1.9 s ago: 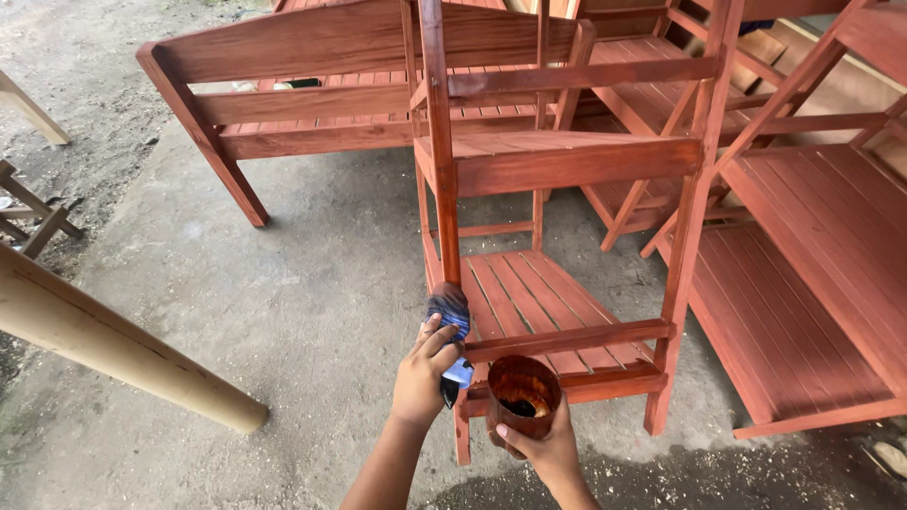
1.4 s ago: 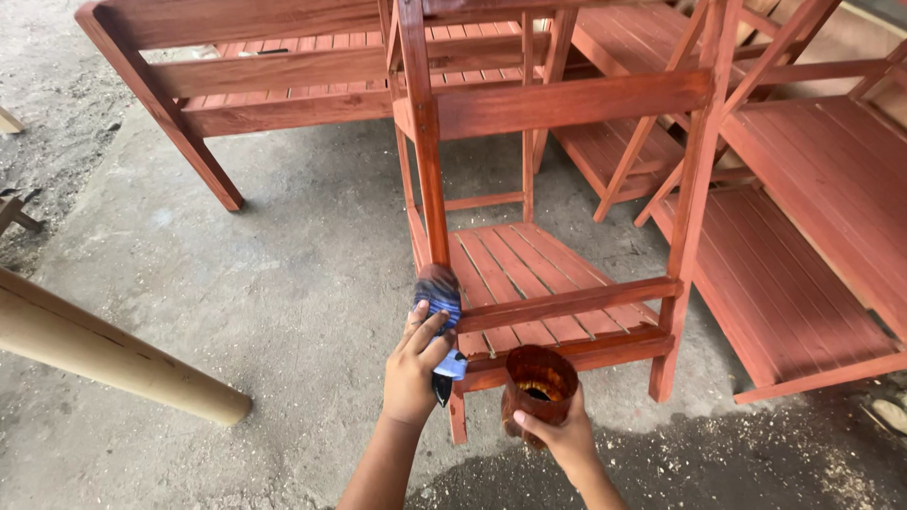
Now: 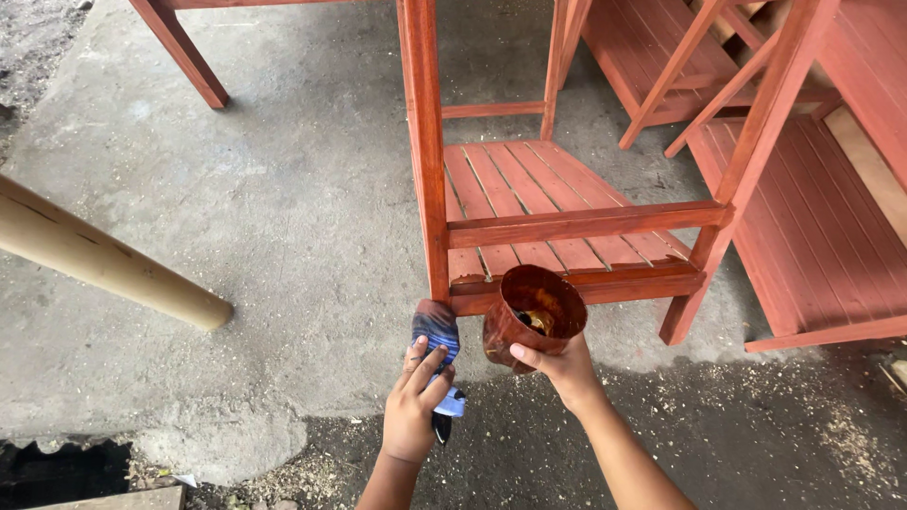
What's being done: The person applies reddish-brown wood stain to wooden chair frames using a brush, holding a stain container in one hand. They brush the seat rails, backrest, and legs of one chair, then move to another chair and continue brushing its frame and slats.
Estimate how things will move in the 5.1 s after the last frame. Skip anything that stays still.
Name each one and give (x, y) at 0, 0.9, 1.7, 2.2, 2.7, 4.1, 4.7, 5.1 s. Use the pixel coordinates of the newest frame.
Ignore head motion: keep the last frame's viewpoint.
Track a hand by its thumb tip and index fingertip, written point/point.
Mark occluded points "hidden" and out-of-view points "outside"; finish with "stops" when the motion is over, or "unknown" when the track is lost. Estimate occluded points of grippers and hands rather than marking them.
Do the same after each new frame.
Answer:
brush wrapped in blue cloth: (439, 363) (448, 446) (408, 358) (411, 342) (430, 411) (402, 211) (391, 66) outside
cut plastic bottle stain container: (536, 316) (533, 320) (536, 319) (536, 322) (532, 330) (529, 252) (537, 178) (517, 89)
left hand: (444, 388)/(452, 368) (445, 467)/(456, 449) (417, 371)/(416, 355) (409, 351)/(415, 334) (427, 428)/(435, 403) (398, 217)/(402, 194) (382, 71)/(386, 47) outside
right hand: (516, 351)/(534, 301) (517, 356)/(539, 297) (519, 356)/(538, 298) (518, 361)/(542, 302) (514, 370)/(544, 310) (512, 295)/(545, 227) (526, 221)/(552, 147) (505, 138)/(539, 54)

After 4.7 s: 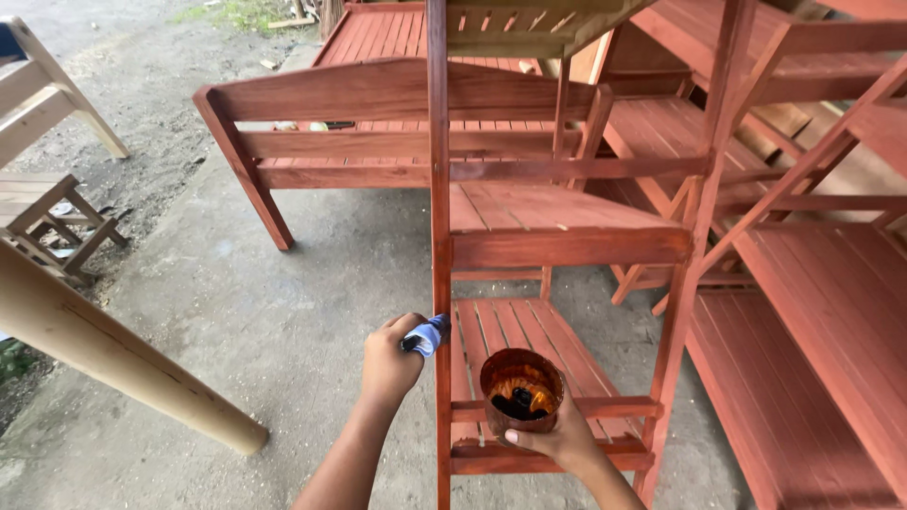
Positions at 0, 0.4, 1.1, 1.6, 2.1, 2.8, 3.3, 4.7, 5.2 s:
brush wrapped in blue cloth: (427, 334) (425, 275) (371, 8) (408, 72) outside outside outside outside outside
cut plastic bottle stain container: (520, 395) (506, 342) (505, 216) (532, 195) (620, 173) (780, 117) (792, 107) (790, 73) (787, 88)
left hand: (421, 336)/(425, 324) (415, 274)/(418, 266) (376, 14)/(369, 3) (420, 82)/(414, 62) outside outside outside outside outside
right hand: (510, 432)/(533, 369) (496, 379)/(522, 316) (493, 245)/(523, 193) (513, 221)/(558, 177) (601, 195)/(643, 154) (778, 135)/(787, 94) (791, 125)/(798, 87) (791, 92)/(794, 60) (788, 106)/(790, 77)

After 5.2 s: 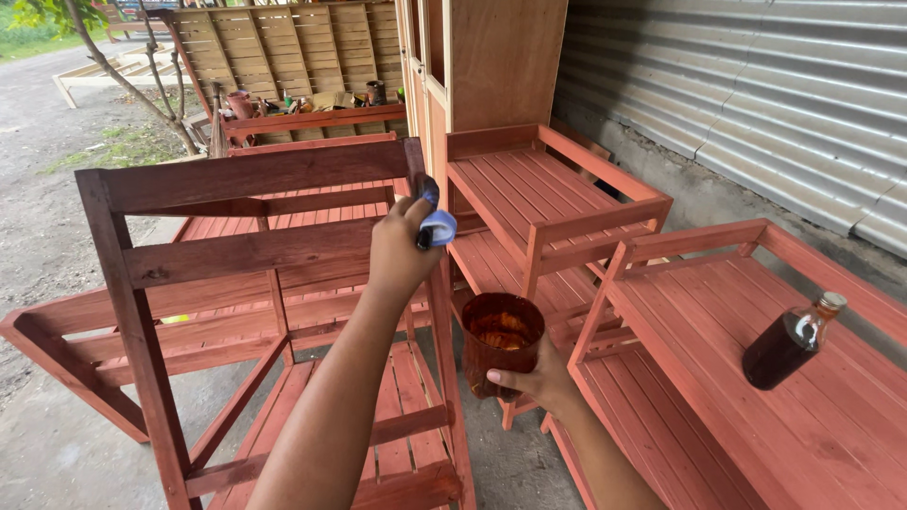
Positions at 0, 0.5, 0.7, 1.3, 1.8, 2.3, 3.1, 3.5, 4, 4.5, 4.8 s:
brush wrapped in blue cloth: (431, 217) (447, 314) (455, 352) (506, 366) (544, 412) (415, 309) (434, 172) (441, 200) (449, 263) (459, 332) (467, 371)
cut plastic bottle stain container: (500, 343) (508, 373) (516, 386) (531, 401) (529, 399) (508, 365) (520, 328) (518, 331) (517, 360) (528, 407) (541, 443)
left hand: (435, 238)/(431, 208) (449, 339)/(447, 307) (455, 377)/(457, 345) (514, 394)/(508, 364) (537, 421)/(548, 395) (412, 306)/(408, 301) (442, 194)/(444, 169) (451, 221)/(450, 201) (456, 285)/(457, 259) (473, 352)/(468, 334) (475, 391)/(475, 369)
right hand: (492, 375)/(511, 320) (497, 400)/(524, 341) (504, 412)/(533, 358) (515, 437)/(542, 363) (511, 444)/(541, 369) (494, 383)/(518, 327) (517, 347)/(518, 295) (518, 351)/(513, 299) (518, 382)/(513, 328) (525, 433)/(524, 374) (535, 469)/(541, 406)

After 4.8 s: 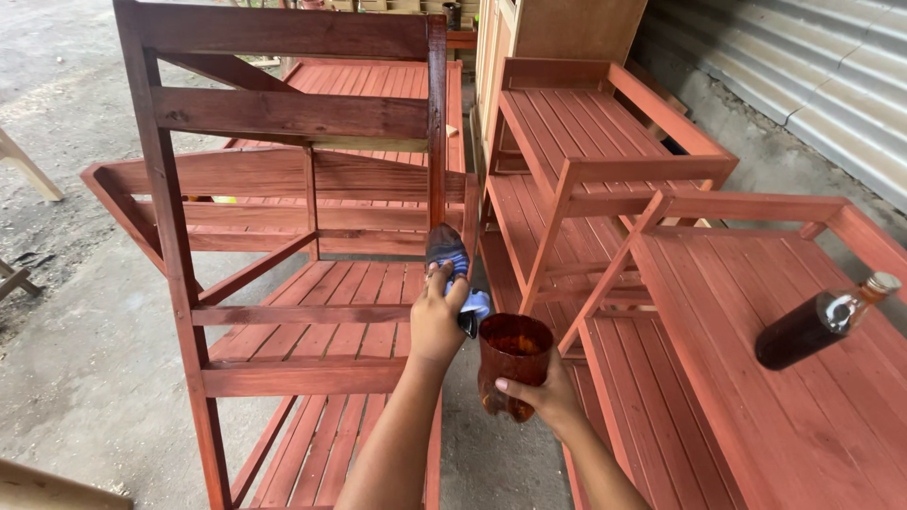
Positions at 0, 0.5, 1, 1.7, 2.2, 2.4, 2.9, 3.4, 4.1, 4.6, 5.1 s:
brush wrapped in blue cloth: (455, 280) (456, 325) (459, 363) (456, 412) (453, 446) (452, 465) (453, 509) outside outside outside outside
cut plastic bottle stain container: (513, 364) (511, 403) (518, 435) (516, 463) (520, 487) (521, 504) outside outside outside outside outside
left hand: (459, 302)/(463, 280) (459, 342)/(463, 324) (464, 380)/(466, 361) (459, 432)/(461, 406) (456, 469)/(458, 441) (455, 487)/(457, 459) outside/(458, 506) outside outside outside outside
right hand: (499, 383)/(525, 333) (497, 419)/(527, 372) (501, 453)/(532, 403) (502, 483)/(525, 434) outside/(530, 455) outside/(527, 470) outside/(518, 484) outside/(525, 507) outside outside outside

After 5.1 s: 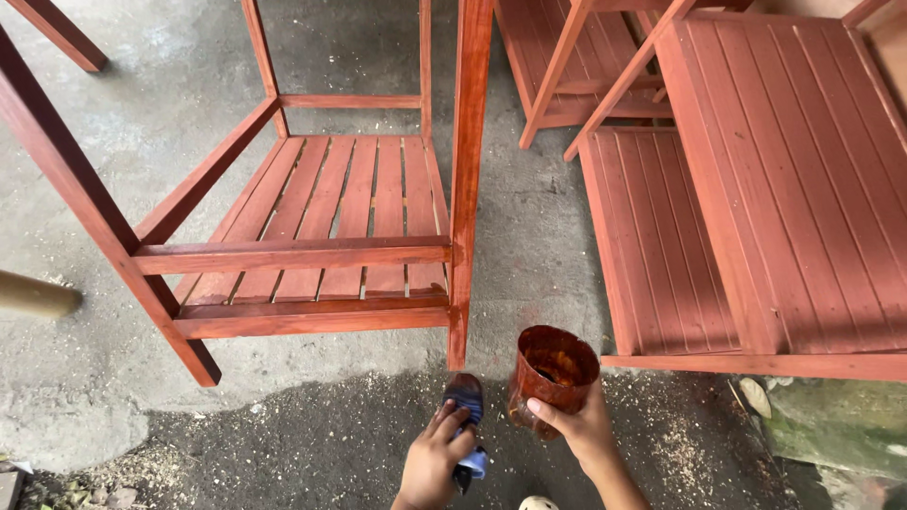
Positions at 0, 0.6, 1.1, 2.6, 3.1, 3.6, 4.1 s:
brush wrapped in blue cloth: (465, 429) (431, 377) (429, 379) (440, 263) (436, 127) (450, 16) (462, 171)
cut plastic bottle stain container: (551, 380) (531, 387) (532, 403) (540, 358) (542, 310) (539, 234) (553, 188)
left hand: (467, 452)/(471, 433) (437, 396)/(435, 370) (434, 389)/(432, 369) (431, 271)/(428, 253) (428, 132)/(433, 108) (451, 20)/outside (458, 177)/(457, 154)
right hand: (534, 403)/(563, 356) (511, 422)/(541, 374) (513, 436)/(543, 388) (516, 391)/(551, 340) (517, 346)/(556, 290) (512, 268)/(557, 217) (529, 209)/(574, 166)

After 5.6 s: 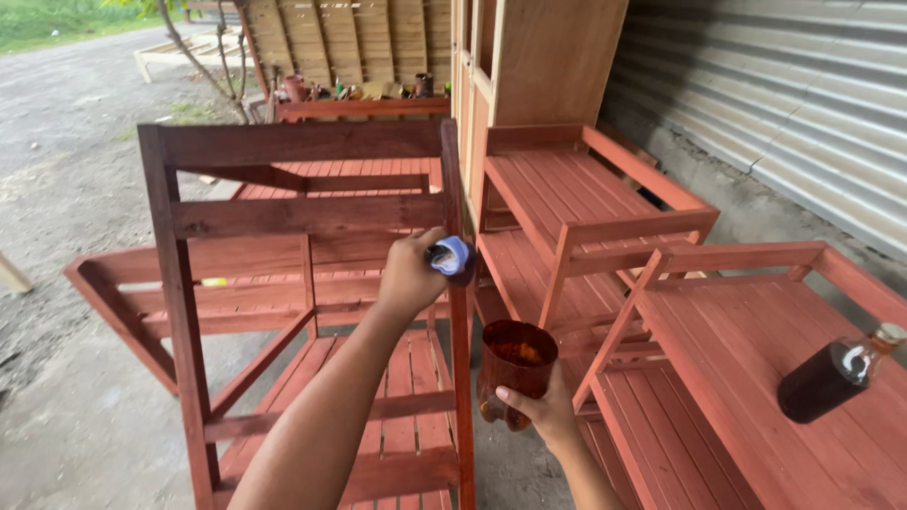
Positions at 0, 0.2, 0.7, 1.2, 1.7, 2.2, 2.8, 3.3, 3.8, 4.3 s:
brush wrapped in blue cloth: (451, 256) (445, 199) (370, 57) (362, 145) (138, 153) (439, 171) (194, 189) (328, 181) (375, 174) (399, 237)
cut plastic bottle stain container: (516, 373) (513, 351) (503, 318) (483, 313) (459, 316) (511, 327) (485, 323) (495, 337) (496, 339) (484, 337)
left hand: (446, 263)/(447, 242) (445, 208)/(445, 183) (394, 64)/(371, 48) (374, 139)/(357, 145) (151, 155)/(132, 149) (451, 185)/(446, 167) (203, 175)/(187, 182) (336, 178)/(321, 165) (384, 176)/(368, 166) (410, 229)/(397, 225)
right hand: (502, 389)/(527, 343) (498, 366)/(527, 318) (488, 333)/(518, 285) (470, 329)/(501, 281) (446, 331)/(476, 282) (496, 339)/(525, 298) (472, 338)/(499, 294) (481, 352)/(509, 307) (481, 357)/(511, 312) (471, 353)/(498, 307)

